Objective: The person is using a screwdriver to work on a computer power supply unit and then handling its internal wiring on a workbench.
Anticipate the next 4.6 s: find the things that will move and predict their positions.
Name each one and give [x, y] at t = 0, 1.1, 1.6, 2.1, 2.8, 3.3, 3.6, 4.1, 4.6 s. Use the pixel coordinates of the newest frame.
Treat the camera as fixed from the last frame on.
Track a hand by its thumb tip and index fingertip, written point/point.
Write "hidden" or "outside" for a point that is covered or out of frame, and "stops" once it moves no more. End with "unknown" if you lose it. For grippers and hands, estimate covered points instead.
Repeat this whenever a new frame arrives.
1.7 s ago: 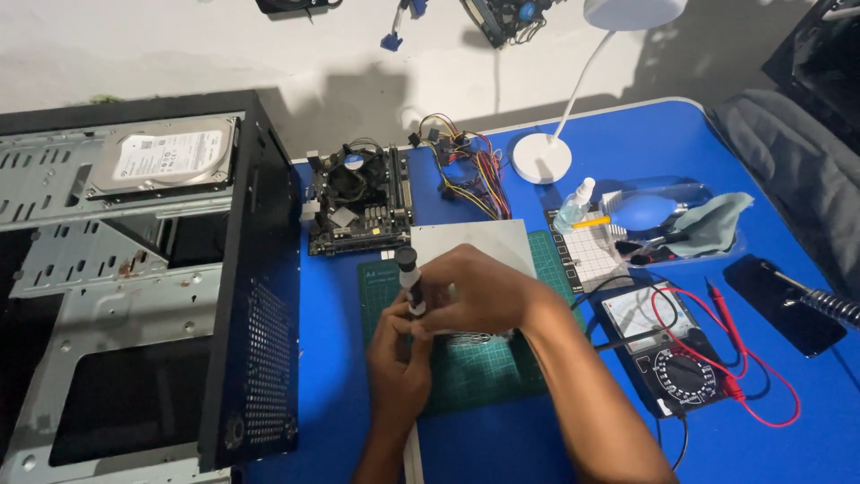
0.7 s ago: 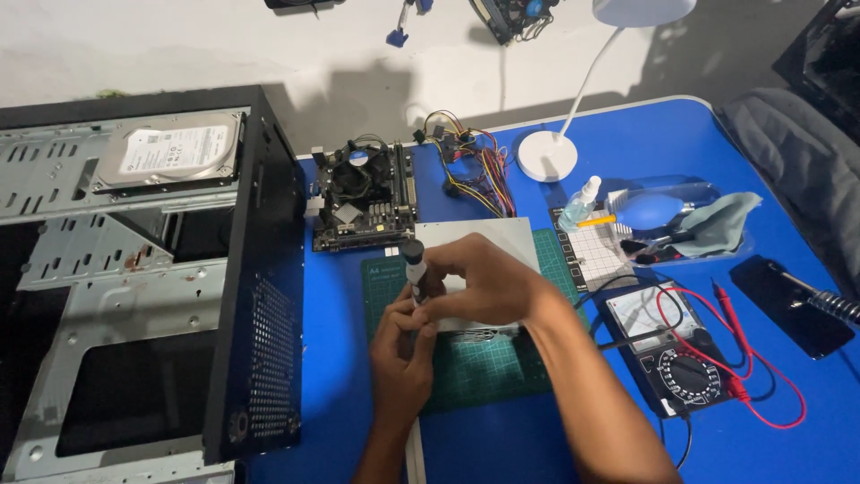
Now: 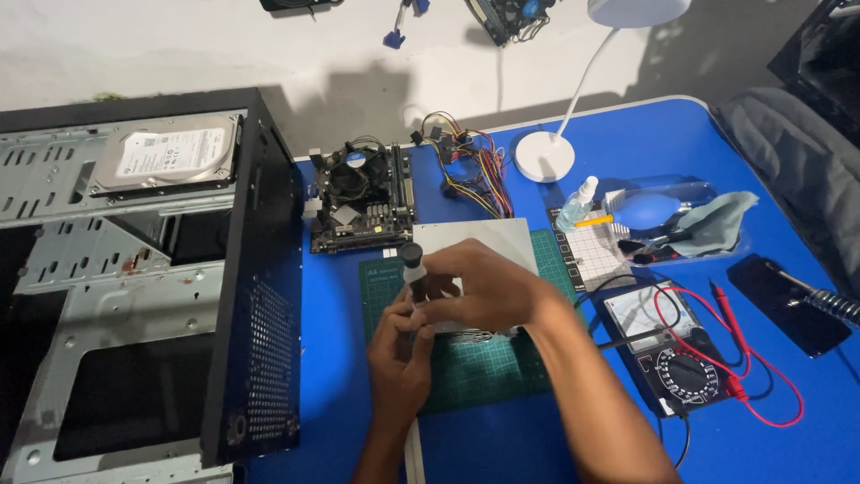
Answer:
black and white screwdriver: [415, 278] [415, 272] [414, 276] [417, 288] [419, 292] [497, 242] [499, 240] [492, 246] [530, 243]
left hand: [428, 327]/[429, 331] [430, 327]/[428, 335] [430, 325]/[428, 309] [430, 328]/[431, 325] [428, 328]/[431, 328] [453, 323]/[453, 323] [449, 314]/[450, 306] [450, 313]/[448, 309] [474, 307]/[471, 306]
right hand: [408, 324]/[420, 312] [417, 306]/[412, 305] [407, 325]/[426, 305] [415, 319]/[425, 314] [414, 325]/[424, 316] [481, 281]/[469, 275] [477, 275]/[465, 266] [469, 280]/[460, 279] [502, 278]/[486, 275]

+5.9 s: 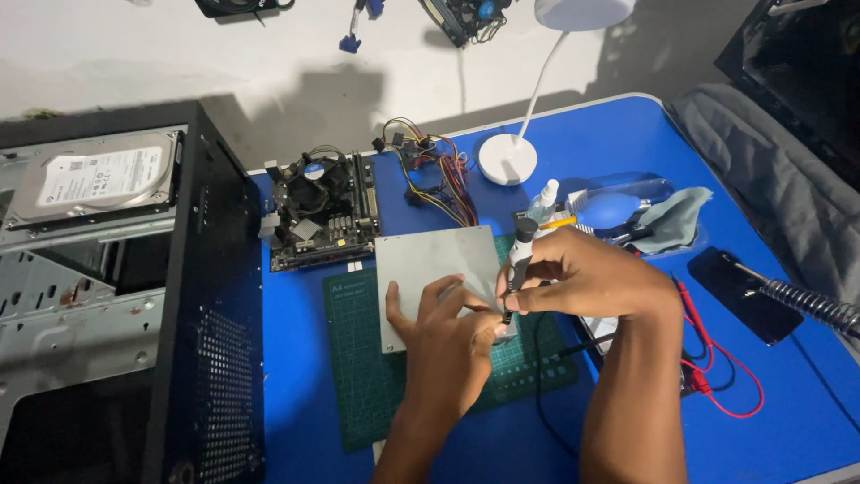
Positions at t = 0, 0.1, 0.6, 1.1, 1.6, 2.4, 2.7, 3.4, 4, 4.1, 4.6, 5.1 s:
black and white screwdriver: [517, 266] [517, 266] [526, 278] [526, 278] [525, 282] [533, 292] [528, 293] [532, 293] [529, 294] [529, 294] [524, 291] [521, 289]
left hand: [479, 337]/[502, 335] [481, 336]/[502, 336] [486, 334]/[500, 332] [502, 333]/[498, 326] [504, 334]/[501, 323] stops
right hand: [509, 306]/[502, 303] [506, 307]/[498, 304] [517, 312]/[503, 314] [517, 314]/[491, 317] [516, 317]/[491, 316] [514, 329]/[501, 322] [516, 321]/[494, 304] [510, 329]/[502, 323] [509, 336]/[506, 321] [507, 337]/[508, 323] [507, 328]/[501, 320] [504, 333]/[502, 318]

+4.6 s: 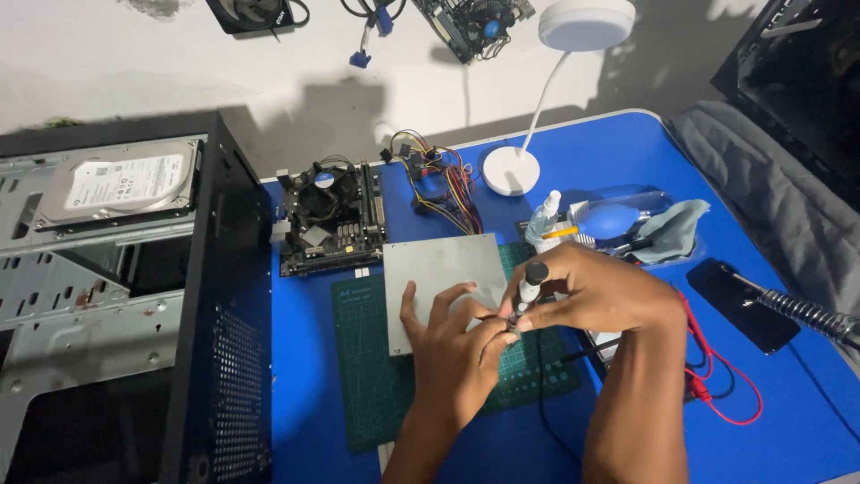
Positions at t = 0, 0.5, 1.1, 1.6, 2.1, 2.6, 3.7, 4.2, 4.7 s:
black and white screwdriver: [527, 294] [524, 293] [525, 287] [524, 283] [522, 281] [518, 285] [517, 284] [523, 289] [513, 283]
right hand: [510, 330]/[505, 322] [508, 334]/[505, 321] [506, 325]/[515, 314] [512, 318]/[505, 315] [517, 311]/[530, 319] [505, 322]/[513, 312] [515, 322]/[502, 315] [512, 327]/[520, 319] [510, 318]/[537, 317]

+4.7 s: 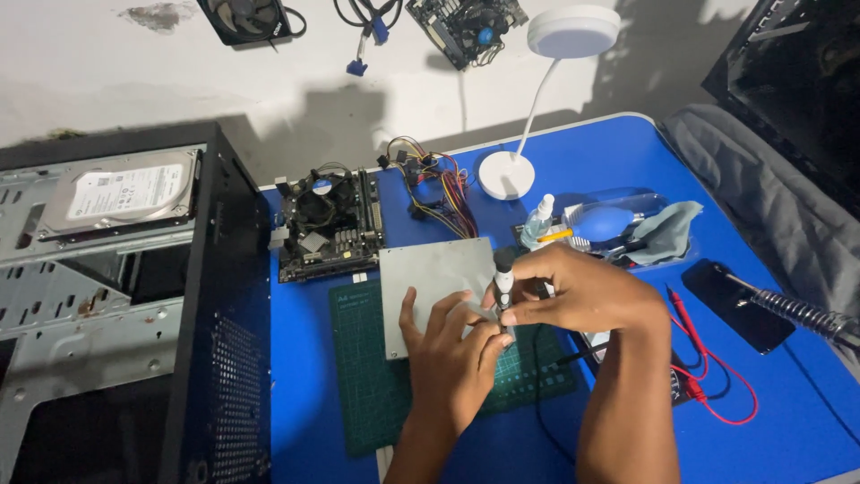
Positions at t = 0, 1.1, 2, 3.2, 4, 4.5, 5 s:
black and white screwdriver: [504, 286] [521, 281] [528, 286] [498, 287] [409, 297] [395, 305] [391, 306]
left hand: [509, 332]/[495, 340] [508, 332]/[499, 337] [497, 336]/[495, 340] [486, 341]/[496, 332] [384, 357]/[394, 332] [391, 354]/[394, 348] [391, 354]/[394, 347]
right hand: [502, 320]/[528, 319] [509, 314]/[502, 311] [514, 318]/[507, 316] [488, 324]/[545, 299] [391, 333]/[398, 329] [384, 342]/[388, 334] [383, 342]/[387, 336]

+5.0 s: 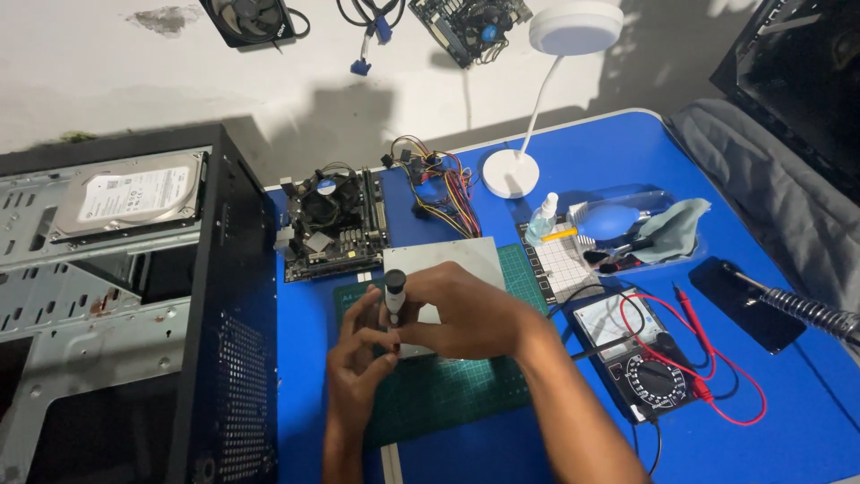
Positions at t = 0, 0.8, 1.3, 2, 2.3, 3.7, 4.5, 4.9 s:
black and white screwdriver: [394, 304] [391, 308] [384, 308] [375, 321] stops

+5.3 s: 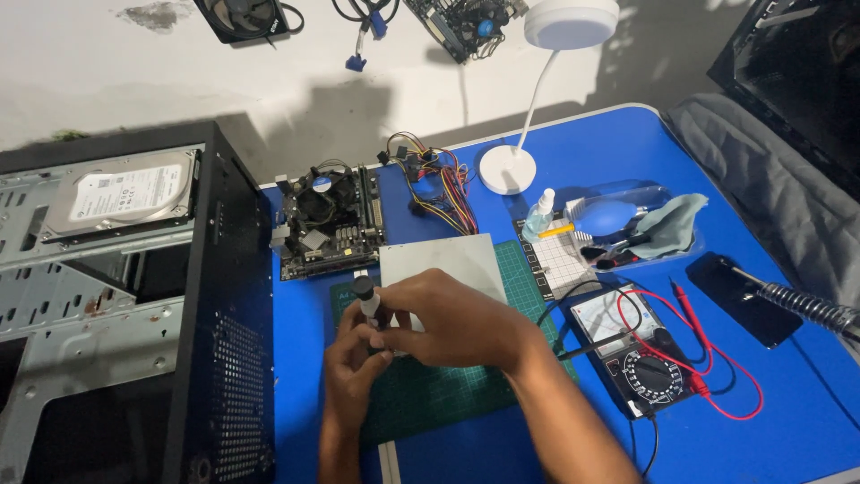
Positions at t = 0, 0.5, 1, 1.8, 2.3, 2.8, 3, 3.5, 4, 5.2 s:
black and white screwdriver: [372, 309] [440, 245] [509, 192] [496, 203] [503, 205] [503, 205] [504, 204] [498, 208] [485, 208] [532, 228]
left hand: [389, 350]/[388, 348] [389, 350]/[395, 339] [385, 299]/[367, 266] [402, 273]/[378, 242] [406, 276]/[383, 241] [406, 276]/[381, 244] [407, 273]/[374, 247] [405, 274]/[385, 248] [404, 275]/[382, 250] [399, 292]/[386, 255]
right hand: [369, 338]/[383, 341] [422, 268]/[425, 277] [492, 209]/[526, 230] [493, 225]/[498, 236] [493, 221]/[498, 232] [489, 220]/[498, 233] [492, 220]/[499, 232] [489, 226]/[495, 234] [482, 232]/[487, 238] [527, 255]/[540, 251]

